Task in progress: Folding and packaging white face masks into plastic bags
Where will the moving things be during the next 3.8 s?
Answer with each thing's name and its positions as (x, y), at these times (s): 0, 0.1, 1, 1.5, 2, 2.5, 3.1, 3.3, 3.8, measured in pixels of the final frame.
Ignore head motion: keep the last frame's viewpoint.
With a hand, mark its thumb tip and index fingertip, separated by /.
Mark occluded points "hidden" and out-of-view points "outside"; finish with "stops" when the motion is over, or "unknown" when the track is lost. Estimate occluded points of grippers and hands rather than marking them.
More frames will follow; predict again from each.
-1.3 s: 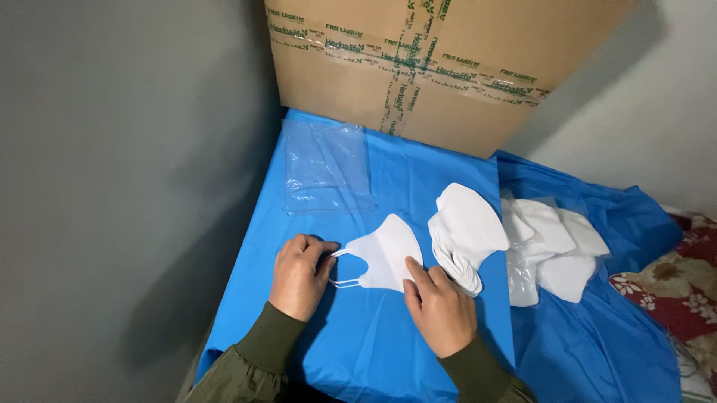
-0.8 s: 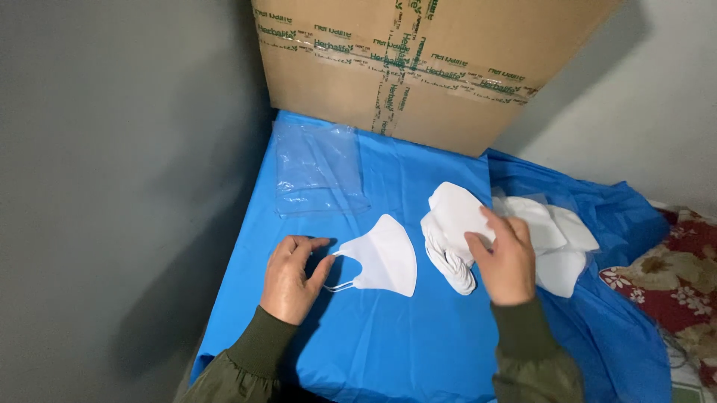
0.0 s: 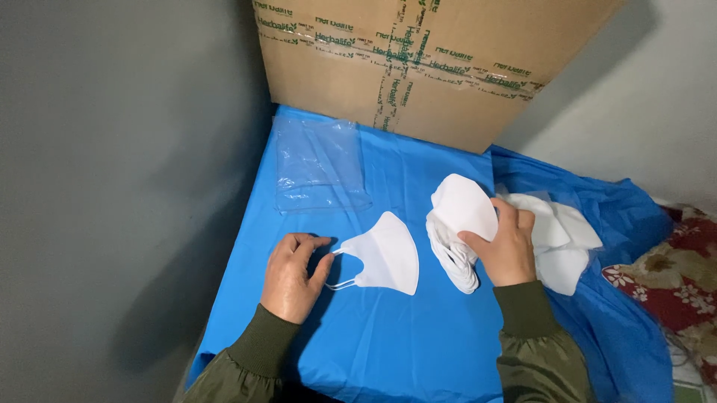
white face mask: (465, 209) (465, 210) (462, 214) (455, 234) (385, 247) (380, 251) stops
left hand: (330, 252)/(329, 243) (330, 253)/(328, 243) (328, 252)/(327, 237) (344, 266)/(336, 229) (332, 258)/(336, 236) (327, 253)/(329, 243) (327, 258)/(328, 241) (334, 260)/(328, 240) (334, 253)/(327, 244)
right hand: (462, 236)/(494, 203) (460, 237)/(494, 201) (479, 223)/(492, 203) (490, 241)/(494, 231) (421, 257)/(425, 226) (426, 264)/(405, 245) (425, 266)/(405, 249) (434, 260)/(432, 236) (470, 234)/(495, 202)

